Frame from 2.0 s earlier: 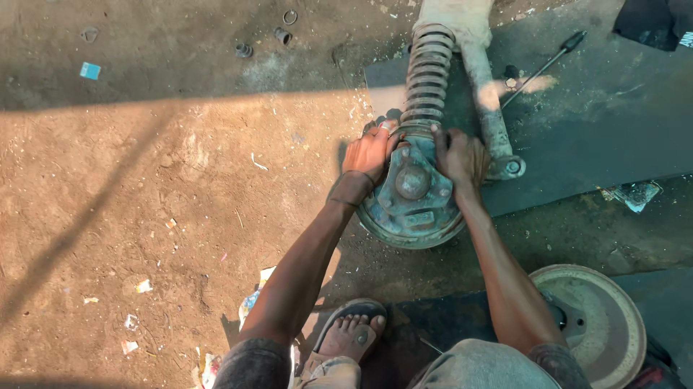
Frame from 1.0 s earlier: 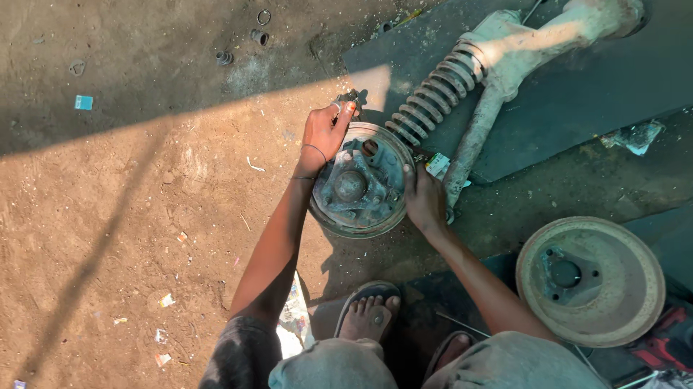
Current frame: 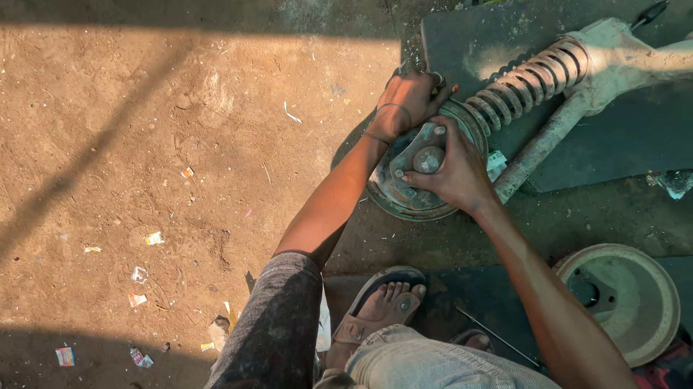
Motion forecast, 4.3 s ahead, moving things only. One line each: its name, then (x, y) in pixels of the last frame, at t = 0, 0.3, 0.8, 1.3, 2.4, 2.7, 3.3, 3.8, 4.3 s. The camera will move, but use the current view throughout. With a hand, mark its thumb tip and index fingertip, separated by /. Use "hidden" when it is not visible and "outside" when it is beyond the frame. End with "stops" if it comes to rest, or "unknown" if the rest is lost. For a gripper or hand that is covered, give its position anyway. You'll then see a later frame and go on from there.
front suspension assembly with coil spring and hub: (522, 86) (520, 88) (525, 87) (522, 91) (513, 101) (503, 110) (529, 94) (510, 95) (514, 95)
left hand: (455, 88)/(435, 94) (456, 89)/(438, 95) (434, 95)/(427, 82) (396, 101)/(388, 108) (431, 189)/(410, 150) (427, 191)/(405, 156) (384, 157)/(379, 132) (355, 144)/(353, 158) (346, 157)/(344, 168)
right hand: (406, 180)/(436, 117) (399, 181)/(436, 118) (416, 168)/(445, 115) (494, 348)/(482, 346) (619, 300)/(613, 268) (623, 297)/(619, 256) (638, 267)/(644, 230) (683, 159)/(688, 155) outside

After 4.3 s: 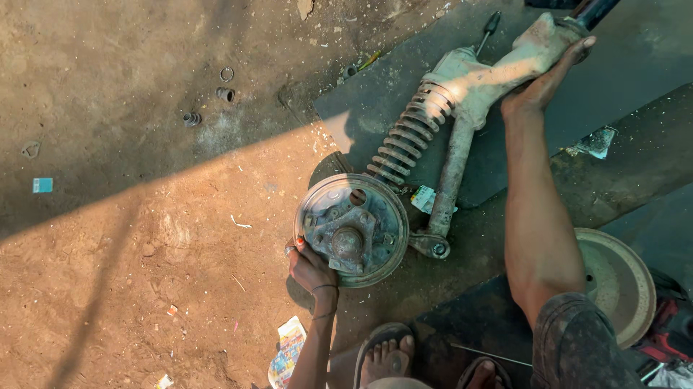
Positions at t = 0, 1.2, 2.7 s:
front suspension assembly with coil spring and hub: (409, 135) (425, 174) (384, 138)
left hand: (300, 239)/(306, 247) (316, 238)/(316, 247) (359, 228)/(370, 221)
right hand: (612, 36)/(585, 11) outside outside

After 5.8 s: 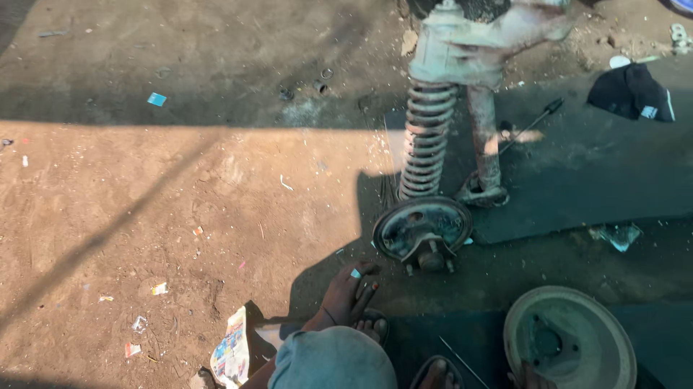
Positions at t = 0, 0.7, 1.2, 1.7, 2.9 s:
ribbed metal brake drum: (567, 344) (510, 333) (460, 270) (442, 259) (429, 255)
left hand: (372, 286)/(374, 269) (418, 265)/(418, 249) (409, 243)/(407, 239) (425, 247)/(407, 224) (431, 246)/(417, 217)
right hand: (510, 373)/(521, 355) (602, 359)/(583, 343) (524, 247)/(503, 249) (498, 240)/(484, 225) (481, 251)/(467, 231)

